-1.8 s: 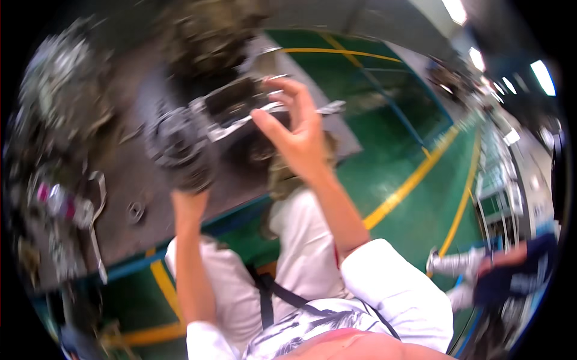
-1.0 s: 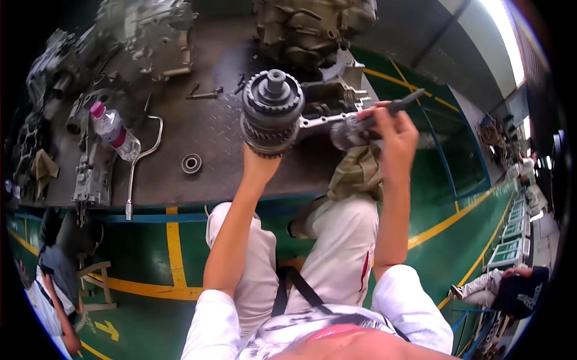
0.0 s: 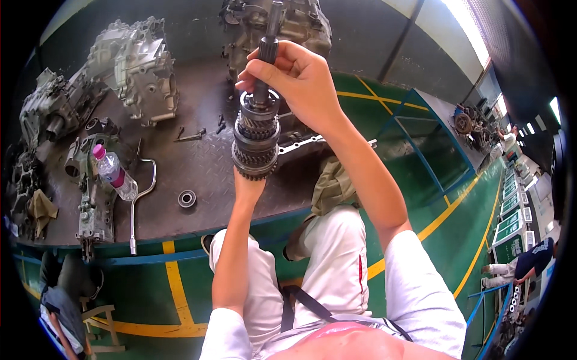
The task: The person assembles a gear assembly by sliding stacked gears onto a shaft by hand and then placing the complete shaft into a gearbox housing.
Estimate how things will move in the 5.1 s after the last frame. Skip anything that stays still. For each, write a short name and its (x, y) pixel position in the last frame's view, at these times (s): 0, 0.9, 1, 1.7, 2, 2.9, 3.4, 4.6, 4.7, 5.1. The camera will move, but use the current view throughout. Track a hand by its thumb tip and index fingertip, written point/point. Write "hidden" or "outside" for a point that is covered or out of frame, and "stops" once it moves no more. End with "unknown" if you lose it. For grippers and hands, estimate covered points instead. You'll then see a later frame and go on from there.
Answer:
main shaft with stacked gears: (255, 151) (259, 151) (229, 157) hidden hidden hidden (252, 144) (251, 145) (251, 147) (253, 143)
splined input shaft with gear: (263, 76) (277, 85) (250, 107) hidden hidden hidden (259, 74) (253, 68) (252, 70) (257, 67)
small ball bearing: (187, 199) (187, 199) (187, 199) (187, 199) (176, 191) (204, 105) outside hidden hidden hidden
left hand: (266, 158)/(257, 142) (261, 166)/(252, 153) (247, 169)/(239, 157) unknown
right hand: (250, 65)/(250, 63) (256, 100)/(253, 97) (231, 110)/(232, 106) (165, 238)/(160, 224) (164, 217)/(166, 196) (158, 233)/(145, 203) (285, 6)/outside (249, 97)/(243, 83) (248, 96)/(244, 83) (252, 96)/(246, 73)

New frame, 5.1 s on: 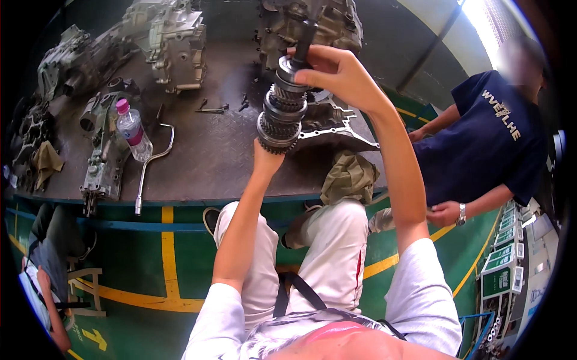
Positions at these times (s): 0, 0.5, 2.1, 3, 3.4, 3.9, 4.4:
main shaft with stacked gears: (279, 124) (282, 127) (278, 122) (265, 125) (275, 130) (290, 127) (279, 124)
splined input shaft with gear: (300, 54) (302, 57) (287, 61) (272, 65) (298, 76) (323, 97) (305, 90)
left hand: (289, 139)/(281, 120) (287, 139)/(286, 130) (283, 140)/(279, 121) (276, 142)/(270, 126) (281, 142)/(278, 130) (297, 144)/(297, 125) (291, 138)/(293, 125)
right hand: (297, 76)/(293, 56) (305, 76)/(295, 53) outside (275, 189)/(281, 171) (282, 172)/(293, 142) (371, 31)/(356, 44) (342, 29)/(333, 43)

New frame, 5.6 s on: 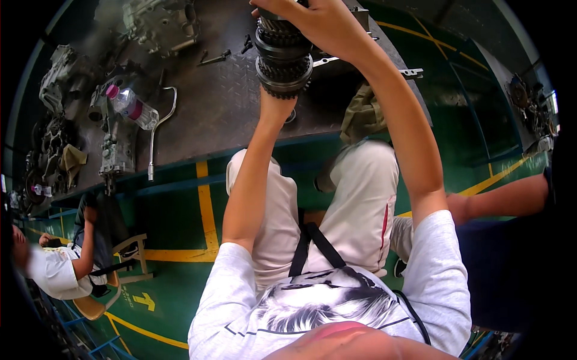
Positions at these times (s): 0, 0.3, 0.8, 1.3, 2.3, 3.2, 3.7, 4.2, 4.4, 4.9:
main shaft with stacked gears: (284, 68) (285, 66) (274, 65) (279, 66) (297, 67) (280, 75) (277, 71) (270, 73) (270, 72) (277, 78)
splined input shaft with gear: (278, 18) (284, 15) (266, 16) (275, 13) outside (270, 3) (265, 5) (254, 8) (253, 7) (264, 10)
left hand: (298, 81)/(290, 62) (300, 78)/(289, 59) (288, 78)/(292, 67) (295, 84)/(293, 72) (306, 79)/(300, 71) (298, 86)/(290, 71) (296, 86)/(287, 69) (289, 85)/(280, 71) (288, 88)/(281, 74) (293, 88)/(284, 71)
right hand: outside (284, 35)/outside (290, 127)/(294, 98) (283, 122)/(288, 100) (288, 105)/(293, 79) (292, 102)/(289, 79) (294, 96)/(286, 84) (289, 96)/(283, 81) (290, 94)/(284, 78) (293, 100)/(282, 82)

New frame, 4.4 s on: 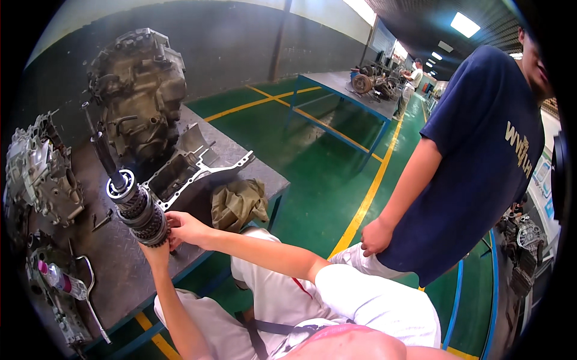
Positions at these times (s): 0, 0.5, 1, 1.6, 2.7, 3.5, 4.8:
main shaft with stacked gears: (145, 221) (151, 225) (152, 223) (153, 219) (151, 219) (152, 220) (161, 213)
splined input shaft with gear: (112, 168) (119, 169) (126, 166) (132, 152) (125, 156) (126, 159) (153, 141)
left hand: (164, 227)/(154, 218) (167, 227)/(154, 215) (168, 227)/(157, 217) (169, 222)/(160, 212) (173, 230)/(164, 215) (180, 240)/(165, 221) (184, 227)/(162, 211)
right hand: (166, 234)/(156, 222) (169, 238)/(156, 227) (168, 234)/(155, 227) (173, 198)/(156, 218) (159, 207)/(152, 215) (159, 208)/(152, 216) (170, 194)/(164, 211)

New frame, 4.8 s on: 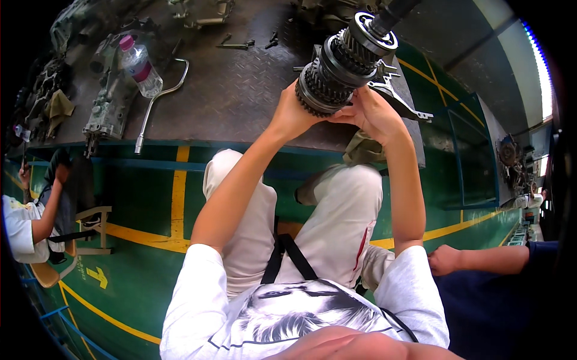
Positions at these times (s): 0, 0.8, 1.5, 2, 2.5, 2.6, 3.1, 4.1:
main shaft with stacked gears: (328, 83) (356, 95) (356, 101) (357, 101) (368, 134) (359, 143) (326, 177) (344, 183)
splined input shaft with gear: (382, 23) (439, 70) (443, 84) (448, 86) (436, 149) (425, 156) (381, 175) (412, 167)
left hand: (338, 115)/(326, 83) (349, 122)/(340, 79) (338, 118)/(341, 89) (333, 118)/(334, 105) (334, 137)/(333, 128) (327, 144)/(326, 137) (287, 190)/(281, 181) (319, 205)/(315, 191)
right hand: (360, 77)/(333, 84) (494, 72)/(445, 57) (499, 91)/(453, 70) (498, 97)/(457, 77) (458, 140)/(441, 148) (444, 145)/(430, 154) (392, 163)/(384, 171) (425, 160)/(414, 161)

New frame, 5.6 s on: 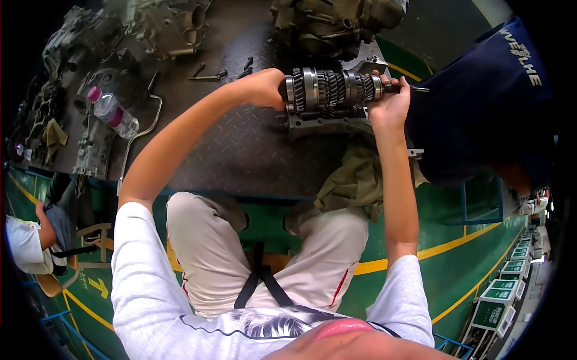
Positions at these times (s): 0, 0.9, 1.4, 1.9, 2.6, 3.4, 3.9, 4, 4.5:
splined input shaft with gear: (386, 88) (383, 91) (382, 92) (381, 91) (380, 92) (376, 99) stops
left hand: (282, 108)/(282, 99) (281, 109)/(283, 101) (282, 113)/(286, 103) (282, 114)/(286, 105) (282, 112)/(288, 105) (280, 111)/(281, 105) (262, 109)/(258, 102) (259, 106)/(255, 102) (266, 104)/(262, 103)
right hand: (403, 79)/(396, 84) (396, 80)/(390, 85) (394, 80)/(389, 84) (397, 77)/(381, 77) (407, 77)/(397, 85) (396, 92)/(391, 101) (396, 111)/(397, 98) (387, 109)/(389, 101) (384, 106)/(384, 101)

